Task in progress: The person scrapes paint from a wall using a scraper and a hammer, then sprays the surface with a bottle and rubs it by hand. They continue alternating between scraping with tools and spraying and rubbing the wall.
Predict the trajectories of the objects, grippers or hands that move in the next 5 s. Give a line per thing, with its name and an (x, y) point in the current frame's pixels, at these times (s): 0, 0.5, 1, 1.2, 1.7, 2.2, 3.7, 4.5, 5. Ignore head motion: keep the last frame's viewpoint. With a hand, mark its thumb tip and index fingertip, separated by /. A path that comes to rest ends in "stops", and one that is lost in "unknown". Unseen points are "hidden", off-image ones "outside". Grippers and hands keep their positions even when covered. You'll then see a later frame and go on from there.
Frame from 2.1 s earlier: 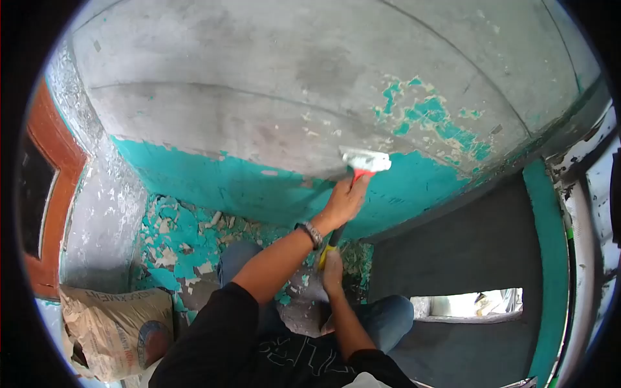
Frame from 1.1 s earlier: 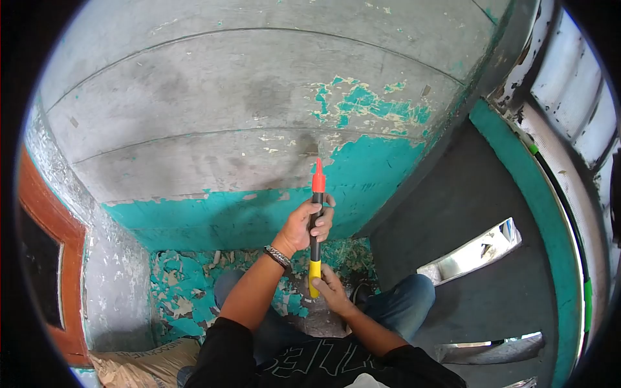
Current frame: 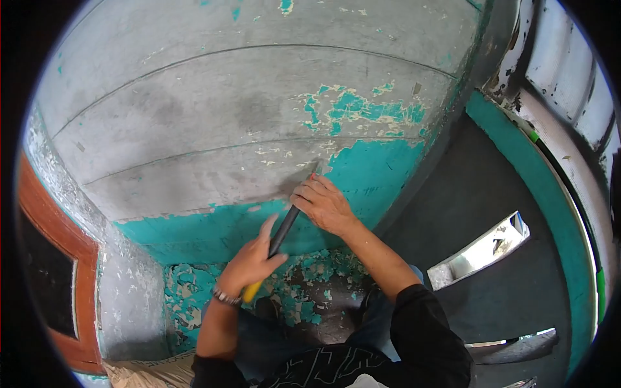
long paint scraper with red, black and yellow handle: (289, 219) (290, 206) (334, 189) (304, 194) (319, 179) (325, 188) (316, 196) (334, 157) (361, 183)
left hand: (280, 256)/(273, 215) (264, 254)/(254, 236) (307, 231)/(301, 209) (274, 246)/(269, 223) (282, 216)/(277, 192) (290, 243)/(289, 215) (291, 251)/(285, 223) (312, 183)/(318, 153) (336, 204)/(337, 184)
right hand: (304, 205)/(295, 197) (293, 198)/(294, 193) (331, 174)/(343, 176) (307, 189)/(306, 185) (317, 169)/(324, 167) (321, 184)/(328, 180) (304, 193)/(315, 191) (310, 153)/(326, 156) (345, 172)/(357, 176)

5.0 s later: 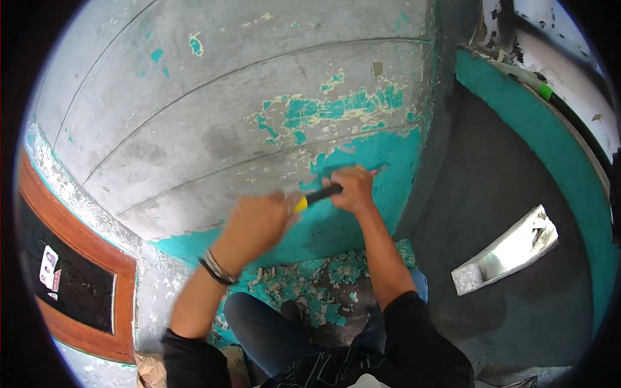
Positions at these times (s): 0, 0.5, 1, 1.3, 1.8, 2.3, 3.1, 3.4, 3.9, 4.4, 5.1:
long paint scraper with red, black and yellow handle: (333, 189) (295, 209) (334, 179) (326, 195) (307, 204) (366, 169) (320, 191) (325, 200) (323, 193) (353, 169) (328, 193)
left hand: (295, 217)/(295, 197) (268, 255)/(265, 241) (297, 213)/(296, 200) (295, 245)/(294, 225) (278, 249)/(276, 231) (328, 206)/(328, 191) (283, 247)/(282, 231) (298, 254)/(294, 232) (290, 246)/(286, 225) (314, 207)/(314, 187) (301, 249)/(298, 227)
right hand: (323, 178)/(336, 181) (297, 206)/(300, 201) (334, 175)/(340, 174) (324, 186)/(331, 184) (310, 198)/(311, 195) (359, 160)/(369, 164) (335, 192)/(353, 174) (340, 177)/(325, 175) (338, 171)/(324, 175) (371, 149)/(355, 152) (344, 168)/(330, 172)

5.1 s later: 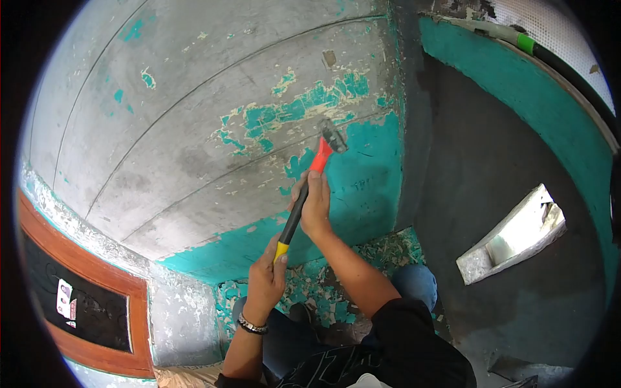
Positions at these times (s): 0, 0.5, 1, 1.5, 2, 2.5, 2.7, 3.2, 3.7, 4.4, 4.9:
long paint scraper with red, black and yellow handle: (302, 198) (324, 186) (313, 198) (319, 193) (317, 197) (331, 189) (346, 183) (342, 186) (345, 189) (354, 180) (356, 185)
left hand: (281, 257)/(277, 236) (300, 243)/(295, 222) (290, 254)/(285, 231) (296, 251)/(290, 229) (298, 253)/(293, 231) (305, 240)/(300, 219) (325, 236)/(319, 213) (324, 243)/(318, 214) (328, 237)/(327, 207) (333, 227)/(328, 200) (336, 233)/(331, 206)
right hand: (314, 169)/(303, 175) (341, 156)/(326, 161) (331, 167)/(316, 173) (334, 163)/(321, 170) (334, 165)/(320, 171) (345, 157)/(332, 163) (365, 149)/(349, 155) (359, 153)/(346, 158) (364, 154)/(350, 159) (371, 144)/(358, 150) (374, 146)/(361, 155)

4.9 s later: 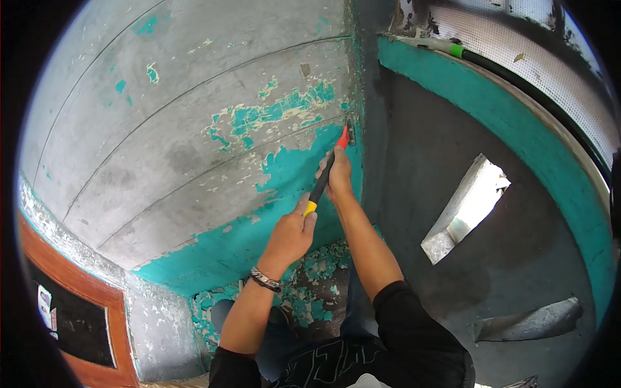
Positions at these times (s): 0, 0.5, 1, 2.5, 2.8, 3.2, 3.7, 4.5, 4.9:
long paint scraper with red, black and yellow handle: (326, 174) (329, 180) (323, 188) (327, 180) (326, 177) (326, 181) (334, 181) (323, 173) (318, 170)
left hand: (313, 212)/(306, 191) (312, 217)/(309, 194) (318, 232)/(311, 211) (318, 223)/(310, 203) (313, 218)/(307, 199) (320, 219)/(311, 202) (326, 225)/(318, 199) (307, 211)/(304, 188) (298, 205)/(296, 184)
right hand: (339, 143)/(328, 151) (347, 151)/(335, 157) (331, 157)/(321, 166) (339, 151)/(326, 160) (338, 149)/(326, 158) (340, 150)/(327, 160) (345, 150)/(333, 159) (341, 148)/(327, 155) (339, 146)/(326, 152)

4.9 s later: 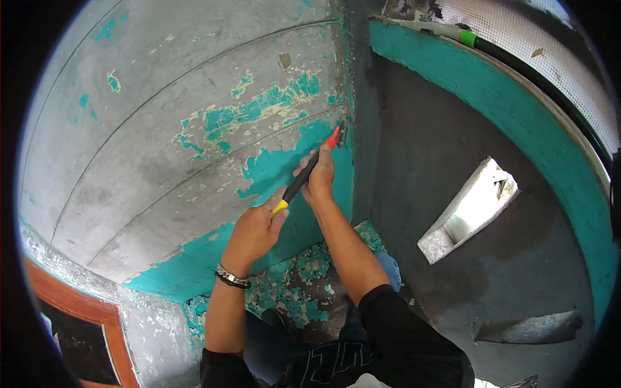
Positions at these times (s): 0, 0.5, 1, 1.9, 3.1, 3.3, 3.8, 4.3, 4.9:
long paint scraper with red, black and yellow handle: (305, 174) (318, 179) (314, 187) (319, 182) (312, 182) (310, 183) (309, 205) (291, 245) (272, 247)
left hand: (283, 216)/(280, 191) (305, 220)/(299, 195) (299, 232)/(293, 206) (310, 229)/(303, 200) (295, 224)/(293, 199) (294, 225)/(291, 201) (306, 247)/(297, 222) (282, 257)/(286, 245) (252, 229)/(265, 230)
right hand: (327, 144)/(313, 152) (332, 144)/(319, 155) (330, 153)/(316, 163) (331, 148)/(318, 159) (325, 153)/(313, 161) (327, 153)/(314, 161) (315, 179)/(309, 184) (276, 244)/(282, 237) (285, 306)/(279, 285)

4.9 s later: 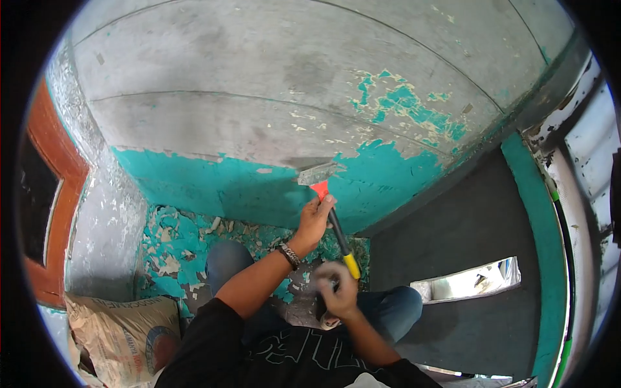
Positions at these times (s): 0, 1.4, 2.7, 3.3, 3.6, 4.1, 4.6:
long paint scraper with red, black and yellow handle: (334, 222) (451, 171) (453, 152) (452, 155) (436, 150) (409, 117) (405, 112)
left hand: (329, 196)/(333, 203) (425, 146)/(439, 161) (423, 139)/(439, 146) (455, 167)/(456, 151) (443, 166)/(444, 150) (430, 137)/(425, 125) (428, 130)/(419, 114)
right hand: (317, 282)/(325, 261) (505, 204)/(508, 193) (488, 156)/(502, 158) (479, 164)/(505, 168) (504, 173)/(488, 156) (436, 69)/(441, 91) (426, 63)/(430, 84)

